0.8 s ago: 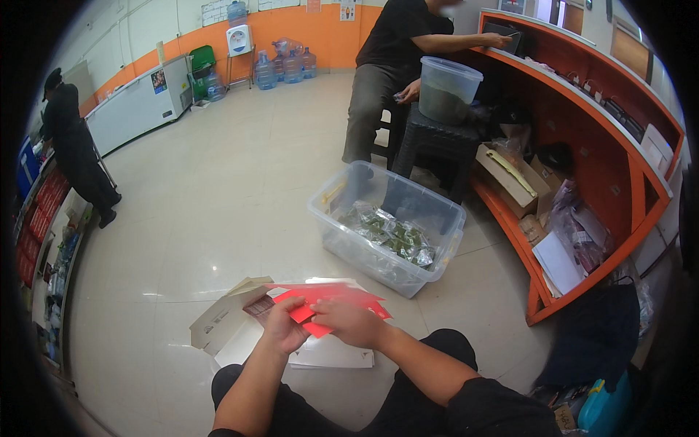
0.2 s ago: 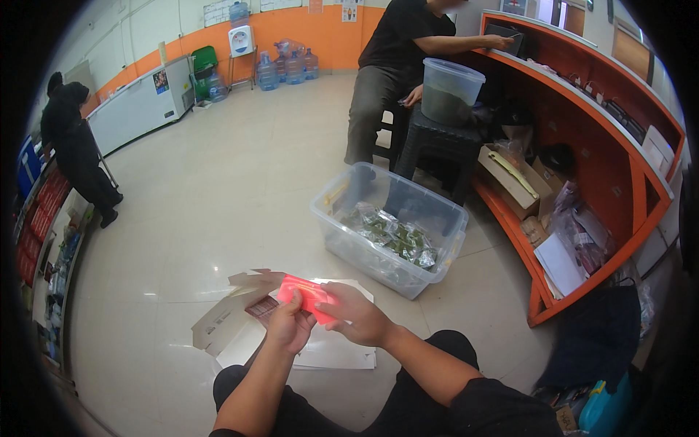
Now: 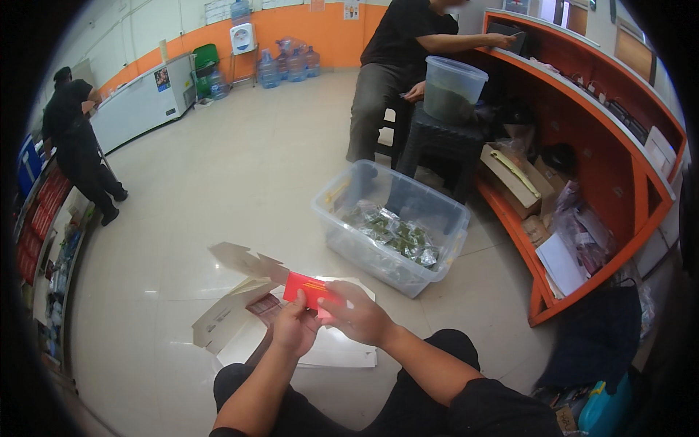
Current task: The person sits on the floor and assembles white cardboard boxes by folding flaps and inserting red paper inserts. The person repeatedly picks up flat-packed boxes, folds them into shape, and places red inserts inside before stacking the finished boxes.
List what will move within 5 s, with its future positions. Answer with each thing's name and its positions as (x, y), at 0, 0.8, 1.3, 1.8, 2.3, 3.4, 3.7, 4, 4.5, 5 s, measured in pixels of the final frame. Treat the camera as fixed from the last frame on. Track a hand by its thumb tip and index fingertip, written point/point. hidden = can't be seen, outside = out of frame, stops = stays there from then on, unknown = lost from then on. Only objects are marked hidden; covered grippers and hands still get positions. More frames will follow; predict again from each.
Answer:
red and white cardboard box blank: (284, 279) (253, 295) (278, 290) (314, 318) (310, 314) (231, 347) (224, 335) (240, 323) stops
stack of flat white box blanks: (339, 347) (339, 347) (339, 347) (339, 347) (339, 347) (339, 347) (321, 335) (323, 327) stops
flat white cardboard box blank: (339, 345) (339, 345) (339, 345) (339, 345) (339, 345) (339, 345) (322, 334) (324, 326) (329, 328) (330, 324)
left hand: (299, 290)/(318, 286) (276, 319)/(283, 308) (274, 309)/(283, 302) (294, 320)/(297, 305) (295, 318)/(294, 300) (258, 337)/(246, 325) (246, 333)/(235, 334) (259, 314)/(257, 315) (272, 317)/(265, 317) (303, 328)/(292, 326)
right hand: (325, 325)/(320, 303) (294, 338)/(289, 321) (297, 320)/(299, 299) (310, 313)/(310, 302) (309, 325)/(307, 315) (299, 340)/(300, 306) (330, 343)/(346, 325) (340, 335)/(355, 331) (348, 335)/(357, 336) (354, 330)/(362, 329)

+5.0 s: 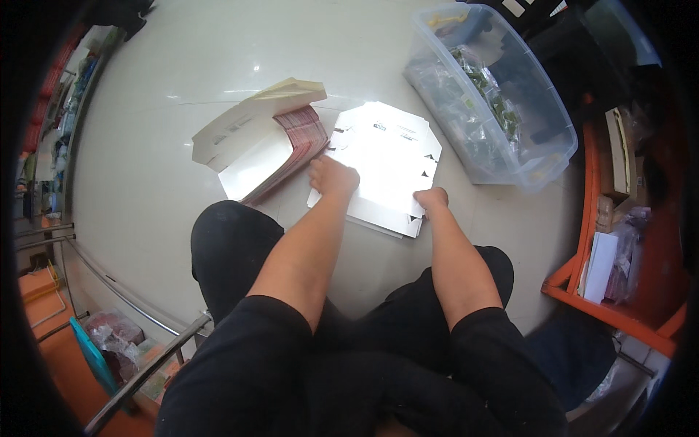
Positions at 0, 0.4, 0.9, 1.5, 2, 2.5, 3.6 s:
stack of flat white box blanks: (379, 168) (375, 165) (404, 156) (475, 183) (485, 196) hidden hidden
flat white cardboard box blank: (379, 166) (376, 163) (400, 154) (436, 162) (431, 164) (485, 144) (411, 167)
left hand: (347, 169)/(330, 161) (346, 176)/(319, 165) (365, 173)/(342, 161) (394, 191)/(382, 177) (385, 176)/(372, 172) (390, 69)/(399, 121) (347, 181)/(336, 173)
right hand: (415, 195)/(425, 197) (408, 194)/(414, 194) (428, 177)/(434, 177) (465, 190)/(467, 188) (431, 258)/(424, 196) (550, 205)/(542, 184) (399, 245)/(395, 231)

